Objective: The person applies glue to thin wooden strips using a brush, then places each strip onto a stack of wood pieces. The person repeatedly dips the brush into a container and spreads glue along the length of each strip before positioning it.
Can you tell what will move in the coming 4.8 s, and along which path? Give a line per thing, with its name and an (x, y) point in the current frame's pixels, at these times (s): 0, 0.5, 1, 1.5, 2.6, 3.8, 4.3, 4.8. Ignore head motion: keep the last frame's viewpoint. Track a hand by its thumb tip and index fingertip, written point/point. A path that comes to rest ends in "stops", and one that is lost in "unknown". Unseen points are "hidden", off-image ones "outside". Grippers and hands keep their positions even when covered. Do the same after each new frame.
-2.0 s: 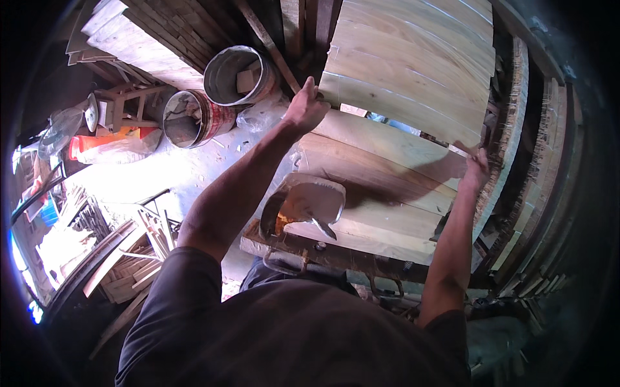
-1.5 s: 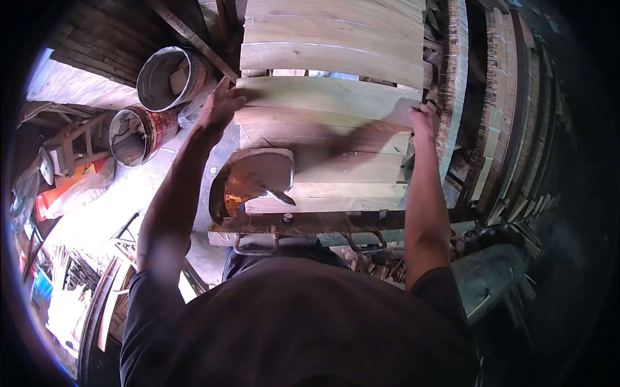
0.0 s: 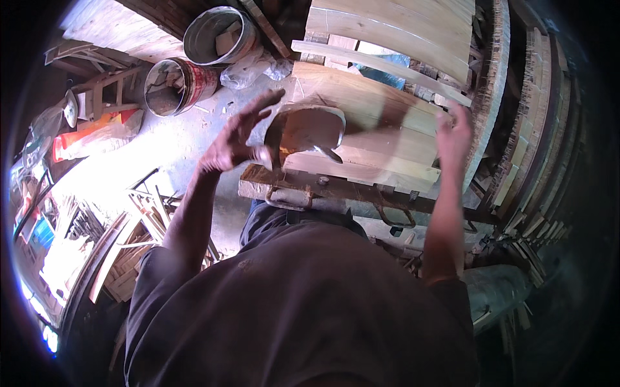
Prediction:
cut plastic glue jug: (306, 133) (306, 133) (302, 132) (306, 130) (375, 0) stops
glue brush: (325, 151) (328, 142) (315, 145) (333, 124) (415, 52) (394, 63) (441, 85) (469, 103)
left hand: (269, 158)/(273, 90) (280, 175)/(263, 116) (291, 165)/(276, 123) (294, 161)/(283, 112) outside (274, 158)/(271, 151) (271, 159)/(270, 153) (271, 160)/(270, 157)
right hand: (435, 117)/(444, 102) (346, 146)/(343, 131) (319, 145)/(313, 139) (351, 121)/(345, 115) (439, 69)/(434, 70) (416, 66)/(420, 67) (462, 92)/(465, 92) (487, 116)/(491, 113)

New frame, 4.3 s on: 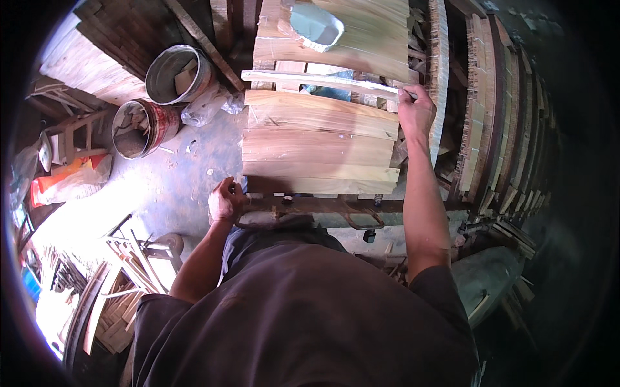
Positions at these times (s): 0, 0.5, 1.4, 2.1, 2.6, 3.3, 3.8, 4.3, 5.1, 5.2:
glue brush: (382, 88) (412, 99) (326, 74) (269, 78) (292, 79) (292, 79) (432, 108) (375, 94) (240, 74) (257, 60)
left hand: (235, 186)/(234, 181) (235, 187)/(235, 184) (237, 186)/(235, 182) (239, 186)/(236, 183) (237, 181)/(235, 176) (253, 86)/(245, 68) (253, 86)/(251, 72) (250, 85)/(249, 73) (257, 84)/(256, 75) (259, 87)/(256, 75)
right hand: (403, 90)/(406, 89) (432, 107)/(436, 103) (320, 85)/(323, 72) (286, 85)/(290, 77) (308, 85)/(311, 81) (310, 90)/(314, 85) (443, 122)/(446, 121) (393, 106)/(396, 104) (266, 72)/(268, 76) (286, 63)/(286, 67)

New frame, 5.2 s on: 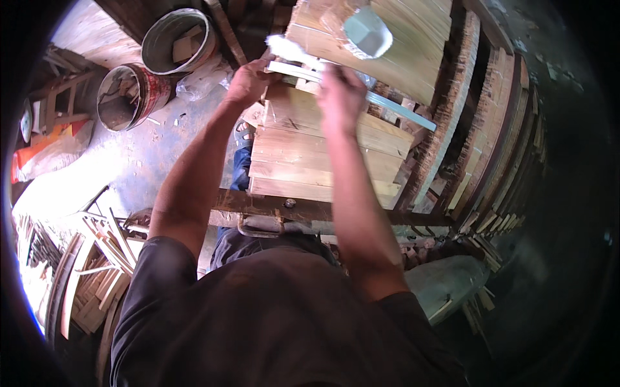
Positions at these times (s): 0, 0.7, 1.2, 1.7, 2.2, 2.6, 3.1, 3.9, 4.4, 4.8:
glue brush: (294, 53) (374, 57) (374, 57) (374, 57) (374, 57) (374, 57) (374, 57) (374, 57) (374, 57) (366, 52)
narrow wooden strip: (339, 110) (339, 110) (339, 110) (339, 110) (339, 110) (339, 110) (346, 116) (339, 131) (328, 129) (327, 128)
left hand: (279, 77)/(276, 62) (277, 83)/(267, 66) (277, 69)/(269, 67) (286, 82)/(271, 64) (285, 77)/(274, 62) (282, 81)/(266, 59) (272, 84)/(248, 65) (255, 116)/(256, 103) (255, 126)/(257, 117) (256, 125)/(254, 104)
right hand: (327, 66)/(325, 70) (438, 140)/(443, 136) (412, 118)/(415, 114) (406, 121)/(410, 119) (406, 119)/(416, 118) (399, 140)/(404, 138) (395, 138)/(398, 135) (398, 153)/(408, 146) (398, 111)/(411, 94) (375, 64)/(376, 51)

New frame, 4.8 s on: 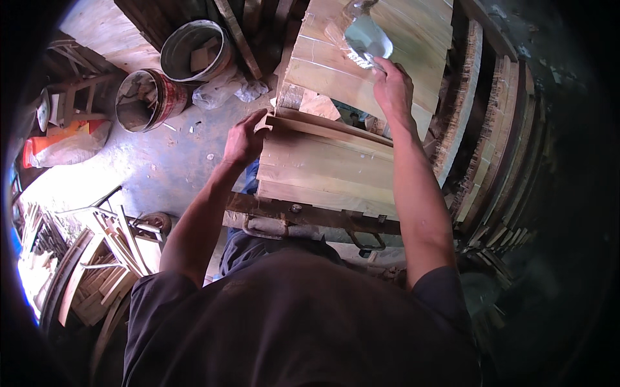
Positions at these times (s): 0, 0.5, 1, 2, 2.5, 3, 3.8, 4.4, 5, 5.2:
glue brush: (366, 59) (385, 53) (380, 79) (327, 137) (379, 153) (411, 161) (419, 168) (304, 135) (262, 129) (241, 125)
left hand: (265, 130)/(264, 111) (227, 186)/(219, 175) (230, 186)/(224, 179) (225, 186)/(221, 178) (221, 184)/(218, 176) (219, 184)/(216, 176) (219, 185)/(216, 177) (225, 187)/(221, 178) (246, 135)/(235, 112) (260, 127)/(257, 102)
right hand: (377, 72)/(378, 60) (410, 59)/(402, 62) (407, 100)/(398, 99) (350, 131)/(353, 128) (396, 152)/(399, 151) (425, 164)/(427, 162) (424, 175)/(430, 171) (321, 141)/(321, 131) (294, 140)/(284, 124) (278, 137)/(264, 120)

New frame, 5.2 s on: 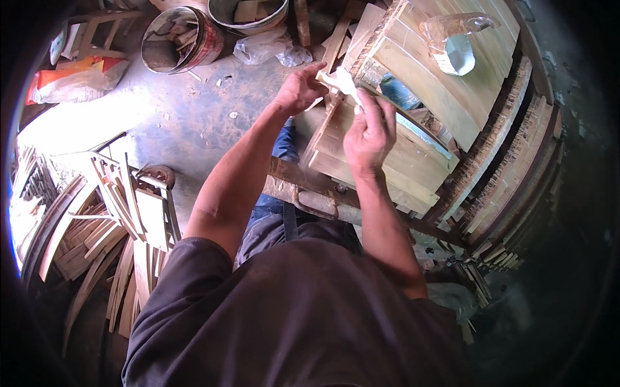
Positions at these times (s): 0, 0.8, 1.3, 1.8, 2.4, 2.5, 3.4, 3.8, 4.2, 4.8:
glue brush: (348, 87) (390, 109) (405, 127) (388, 130) (456, 163) (447, 157) (403, 142) (463, 164) (400, 141) (319, 118)
narrow wooden strip: (390, 112) (391, 105) (389, 111) (384, 113) (375, 113) (371, 112) (369, 113) (374, 116) (373, 117) (378, 121)
left hand: (326, 94)/(326, 67) (329, 93)/(333, 83) (327, 103)/(330, 93) (315, 105)/(321, 92) (300, 102)/(305, 90) (298, 103)/(302, 90) (290, 105)/(293, 92) (296, 108)/(298, 95) (297, 111)/(297, 98) (302, 113)/(305, 103)
right hand: (366, 111)/(363, 90) (407, 135)/(415, 123) (417, 151)/(428, 143) (403, 163)/(409, 158) (459, 176)/(463, 172) (448, 176)/(452, 168) (417, 171)/(420, 166) (464, 178)/(467, 170) (407, 169)/(413, 161) (365, 150)/(364, 139)

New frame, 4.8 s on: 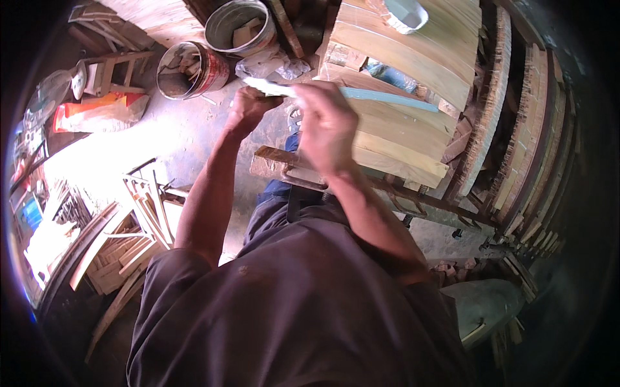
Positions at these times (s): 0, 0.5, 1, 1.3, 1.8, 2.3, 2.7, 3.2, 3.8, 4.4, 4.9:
glue brush: (270, 88) (444, 116) (456, 48) (418, 18) (418, 18) (418, 18) (418, 18) (418, 18) (418, 18) hidden hidden
narrow wooden strip: (352, 94) (355, 95) (352, 93) (353, 88) (372, 81) (394, 84) (397, 77) stops
left hand: (278, 100)/(279, 92) (276, 100)/(276, 88) (272, 95)/(271, 82) (272, 89)/(272, 78) (293, 71)/(292, 70) (320, 63)/(313, 62) (329, 61)/(324, 58) (330, 61)/(323, 58) (314, 75)/(304, 64) (284, 75)/(273, 61) (290, 75)/(274, 62)
right hand: (308, 100)/(297, 88) (457, 129)/(459, 124) (474, 69)/(475, 59) (458, 46)/(461, 38) (447, 124)/(445, 117) (447, 124)/(450, 120) (450, 127)/(453, 121) (448, 127)/(452, 121) (442, 132)/(442, 130) (466, 146)/(472, 136) (460, 135)/(467, 125)

